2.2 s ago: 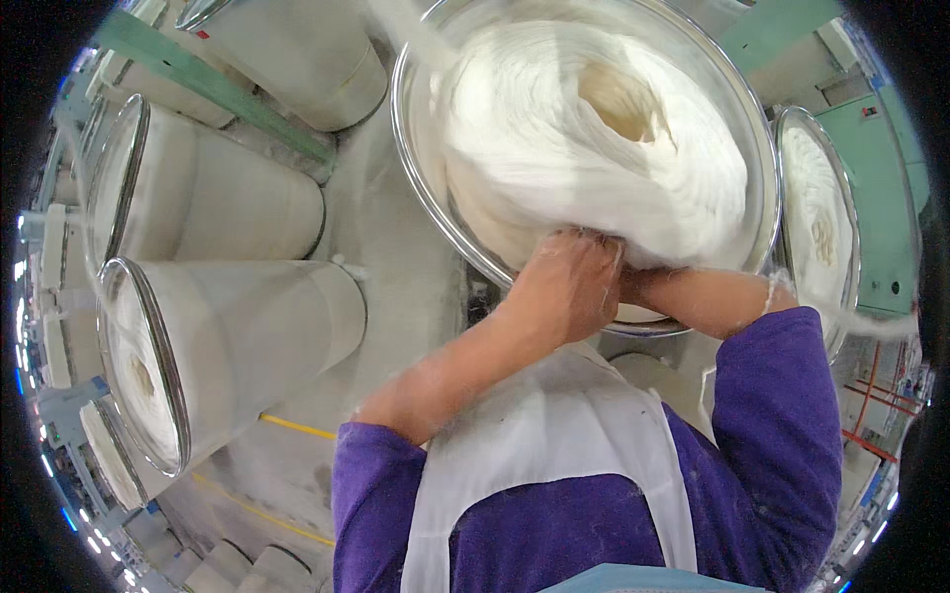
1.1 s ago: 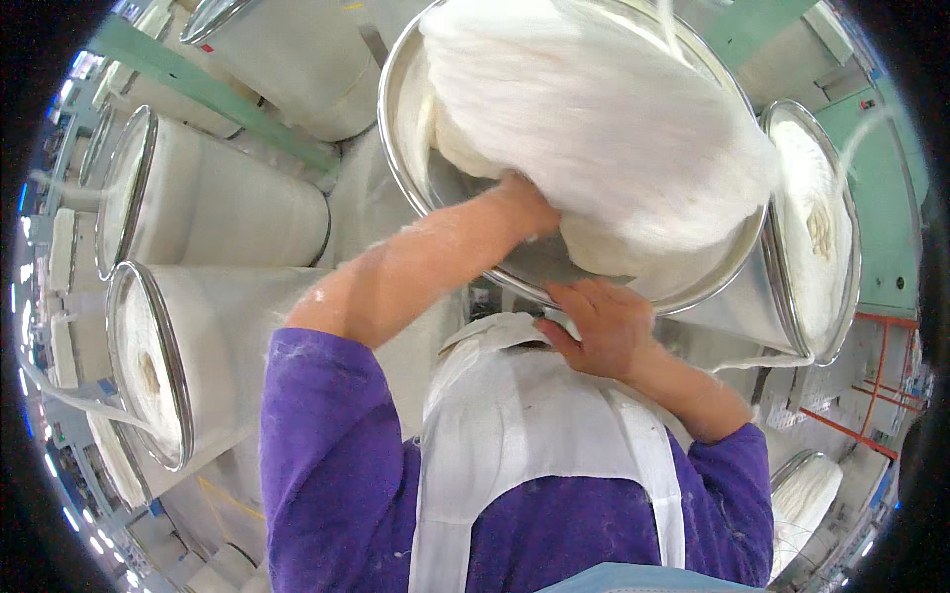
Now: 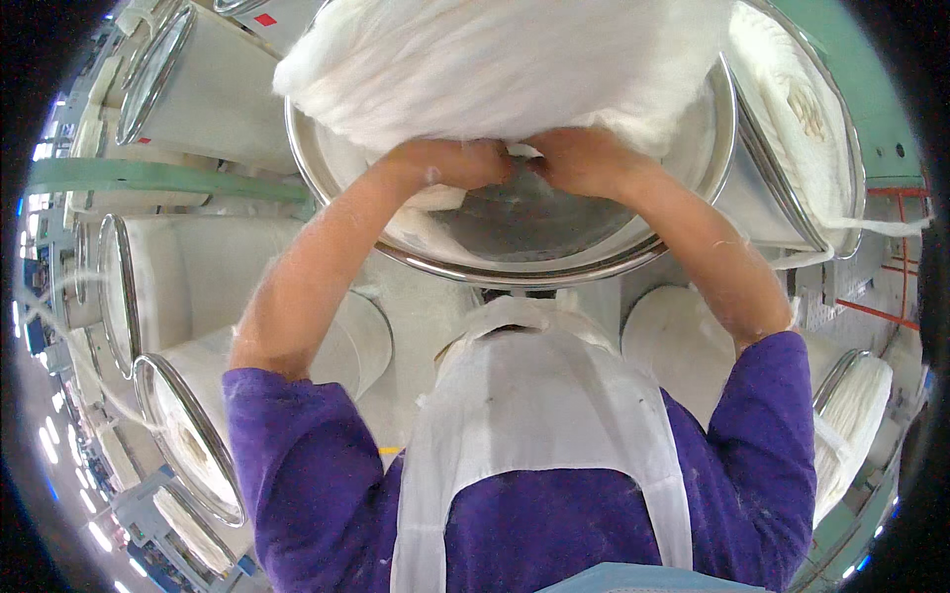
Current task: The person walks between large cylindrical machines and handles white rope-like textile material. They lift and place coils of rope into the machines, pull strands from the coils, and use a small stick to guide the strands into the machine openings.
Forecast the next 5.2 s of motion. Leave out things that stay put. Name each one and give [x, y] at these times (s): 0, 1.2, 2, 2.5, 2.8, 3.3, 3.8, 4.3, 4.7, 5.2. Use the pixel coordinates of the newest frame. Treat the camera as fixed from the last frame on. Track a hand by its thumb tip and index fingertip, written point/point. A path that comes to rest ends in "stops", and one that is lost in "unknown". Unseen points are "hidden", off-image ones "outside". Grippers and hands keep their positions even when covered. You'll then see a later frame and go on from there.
white can with chrome rim: [512, 163] [512, 163] [512, 163] [511, 173] [485, 162] stops
coil of white fibre rope: [505, 67] [504, 70] [489, 107] [497, 91] [512, 68] [483, 49] [510, 64] stops
torn white fibre strand: hidden [670, 248] [502, 302] [454, 286] [495, 256] [552, 276] hidden hidden hidden hidden
white can with chrome rim: [215, 423] [215, 423] [215, 423] [215, 423] [215, 423] [215, 423] [215, 423] [237, 480] [222, 427] [226, 417]
left hand: [503, 186]/[505, 179] [515, 160]/[498, 184] [390, 151]/[402, 126] [494, 256]/[438, 268] [563, 365]/[546, 349] [558, 394]/[543, 375] [454, 480]/[443, 470] [404, 506]/[395, 502] [303, 522]/[300, 513] [240, 482]/[240, 466]
right hand: [532, 171]/[531, 159] [768, 323]/[774, 306] [573, 280]/[593, 269] [523, 178]/[522, 166] [503, 118]/[497, 113] [510, 167]/[510, 151] [345, 497]/[318, 493] [279, 514]/[267, 508] [246, 409]/[256, 399] [297, 402]/[315, 397]

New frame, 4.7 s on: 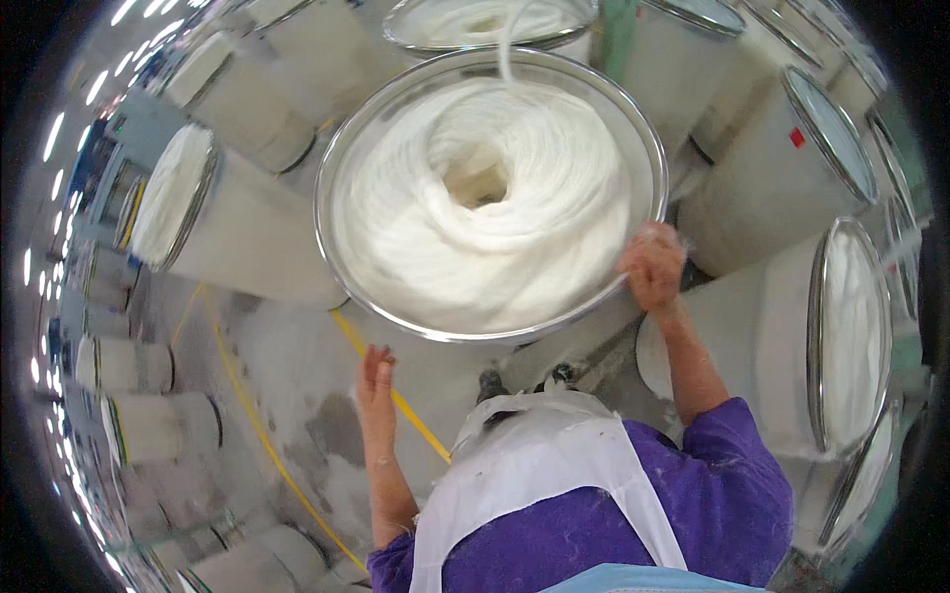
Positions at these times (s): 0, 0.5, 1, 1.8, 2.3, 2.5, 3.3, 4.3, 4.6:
white can with chrome rim: [490, 200] [546, 212] [618, 168] [658, 136] [672, 96] [670, 106] [668, 113] stops
coil of white fibre rope: [482, 200] [482, 200] [482, 200] [482, 200] [482, 200] [673, 100] [689, 78] [686, 61] [686, 58]
left hand: [386, 365]/[375, 348] [398, 247]/[393, 233] [532, 108]/[527, 86] [603, 194]/[599, 185] [579, 43]/[582, 44] [591, 63]/[591, 65] [659, 135]/[659, 137] [664, 102]/[656, 111] [676, 96]/[669, 103]
right hand: [626, 258]/[629, 264] [718, 336]/[700, 343] [646, 297]/[635, 302] [728, 245]/[733, 256] [643, 137]/[653, 171] [649, 147]/[653, 181] [684, 113]/[681, 99] [707, 122]/[705, 119] [725, 128]/[724, 126]

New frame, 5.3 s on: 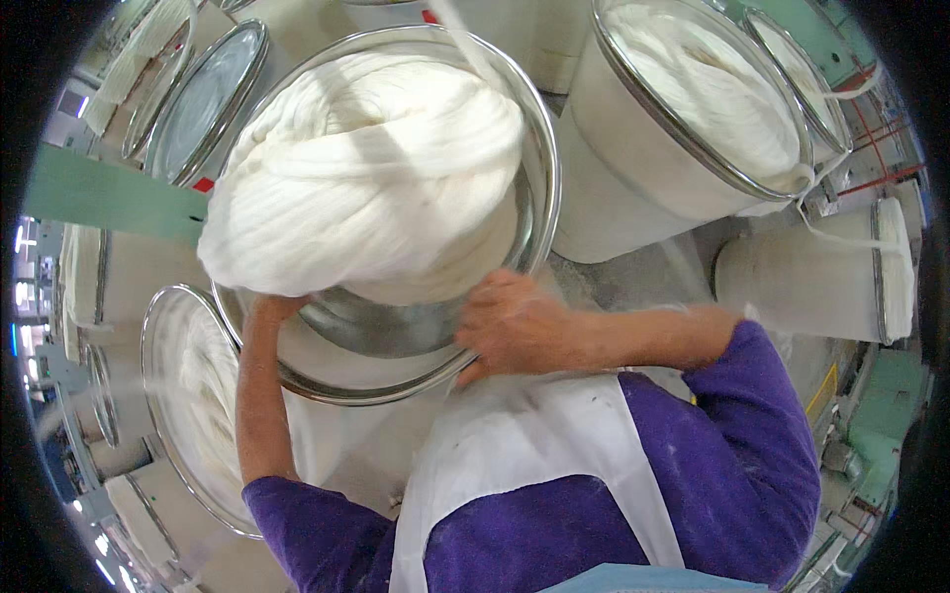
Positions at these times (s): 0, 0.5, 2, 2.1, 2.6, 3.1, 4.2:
white can with chrome rim: [386, 215] [380, 189] [383, 198] stops
coil of white fibre rope: [368, 175] [378, 156] [320, 131] [318, 131] [312, 133] [316, 141] [334, 141]
left hand: [328, 267]/[318, 246] [416, 326]/[415, 315] [409, 165]/[397, 153] [407, 168]/[394, 149] [393, 165]/[384, 152] [386, 156]/[377, 155] [411, 196]/[405, 182]
right hand: [478, 379]/[481, 332] [454, 272]/[446, 263] [463, 125]/[438, 131] [460, 120]/[435, 126] [456, 120]/[429, 113] [462, 168]/[447, 155] [550, 228]/[547, 179]

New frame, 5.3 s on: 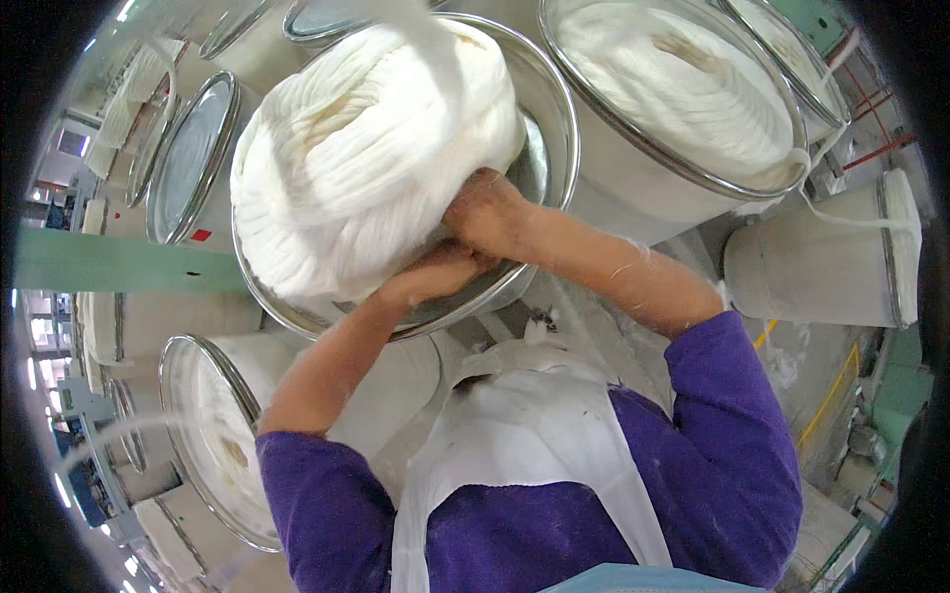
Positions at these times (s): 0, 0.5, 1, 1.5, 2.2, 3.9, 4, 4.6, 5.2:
white can with chrome rim: [408, 178] [405, 181] [342, 205] [370, 213] stops
coil of white fibre rope: [371, 156] [370, 150] [342, 153] [355, 151] [336, 166] [330, 161] [331, 160] [315, 138] [323, 139]
torn white fibre strand: hidden hidden hidden hidden [417, 260] [454, 248] [455, 247] [402, 236] [469, 213]
left hand: [490, 268]/[487, 251] [443, 240]/[428, 215] [341, 238]/[328, 217] [340, 268]/[335, 252] [401, 308]/[396, 308] [341, 203]/[349, 196] [342, 204]/[348, 199] [320, 164]/[321, 157] [332, 192]/[332, 188]
right hand: [456, 230]/[453, 219] [549, 253]/[552, 196] [364, 345]/[400, 317] [458, 218]/[448, 203] [425, 183]/[403, 179] [395, 253]/[398, 223] [384, 254]/[385, 226] [403, 242]/[416, 237] [511, 204]/[485, 154]

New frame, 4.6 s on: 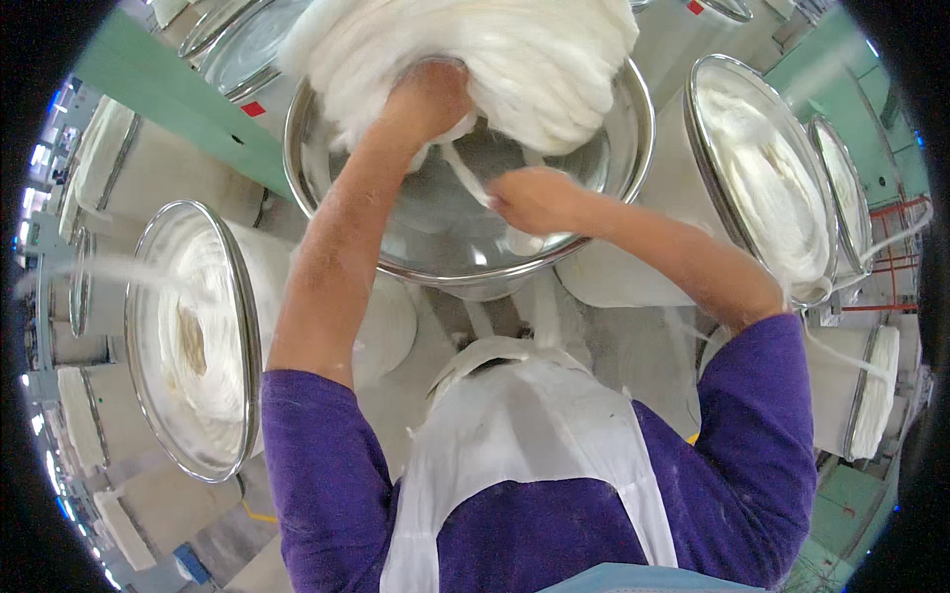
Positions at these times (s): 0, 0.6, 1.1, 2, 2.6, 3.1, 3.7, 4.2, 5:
white can with chrome rim: [469, 163] [469, 163] [467, 159] [486, 240] stops
coil of white fibre rope: [460, 67] [460, 72] [463, 93] [475, 144] [485, 144] [487, 149] [486, 139] [484, 128] [488, 170]
torn white fibre strand: [490, 200] [587, 210] [491, 279] [460, 400] [460, 400] [460, 400] [460, 400] [649, 435] [678, 361]
left hand: [454, 93]/[452, 87] [446, 125]/[442, 122] [387, 135]/[393, 114] [471, 315]/[482, 303] [532, 234]/[535, 214] [524, 246]/[519, 242] [527, 221]/[518, 212] [509, 204]/[498, 194] [498, 328]/[497, 300]
right hand: [497, 206]/[506, 207] [629, 221]/[622, 168] [534, 300]/[552, 259] [521, 261]/[511, 247] [626, 270]/[652, 241] [618, 264]/[625, 253] [545, 309]/[575, 281] [746, 464]/[740, 421] [745, 516]/[745, 501]

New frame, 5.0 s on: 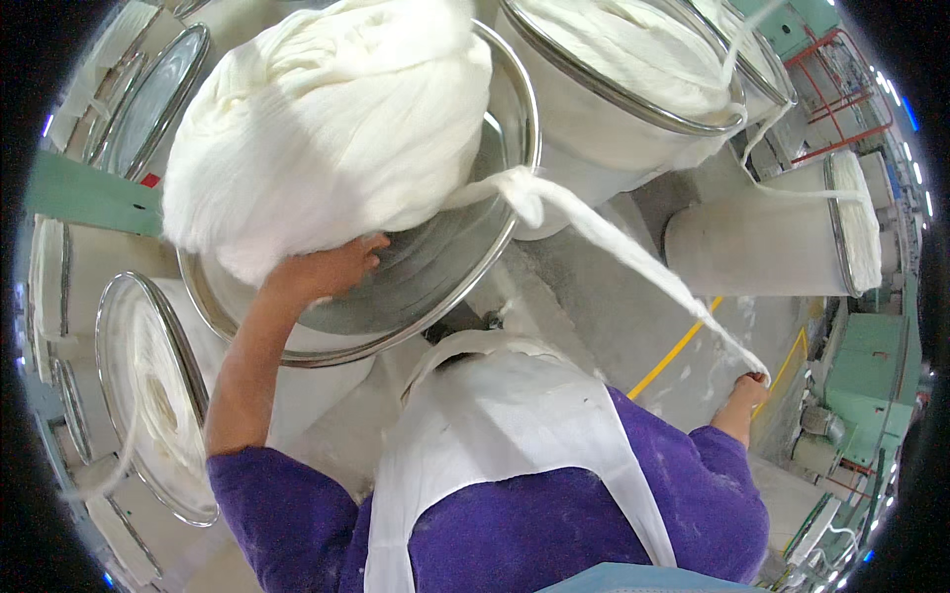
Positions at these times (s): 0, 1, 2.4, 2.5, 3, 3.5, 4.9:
white can with chrome rim: [361, 200] [366, 162] [363, 178] [363, 178] [363, 178] [363, 178] hidden
coil of white fibre rope: [327, 133] [331, 108] [331, 108] [331, 108] [331, 108] [331, 108] hidden
torn white fibre strand: [631, 255] [595, 231] [560, 327] [537, 352] [437, 452] [380, 509] outside
left hand: [382, 266]/[379, 243] [376, 229]/[354, 219] [511, 325]/[488, 319] [498, 374]/[476, 364] [450, 539]/[441, 538] outside outside
right hand: [770, 386]/[763, 371] [626, 234]/[624, 225] [565, 348]/[559, 342] [563, 363]/[558, 356] [457, 459]/[456, 453] [372, 515]/[368, 511] outside

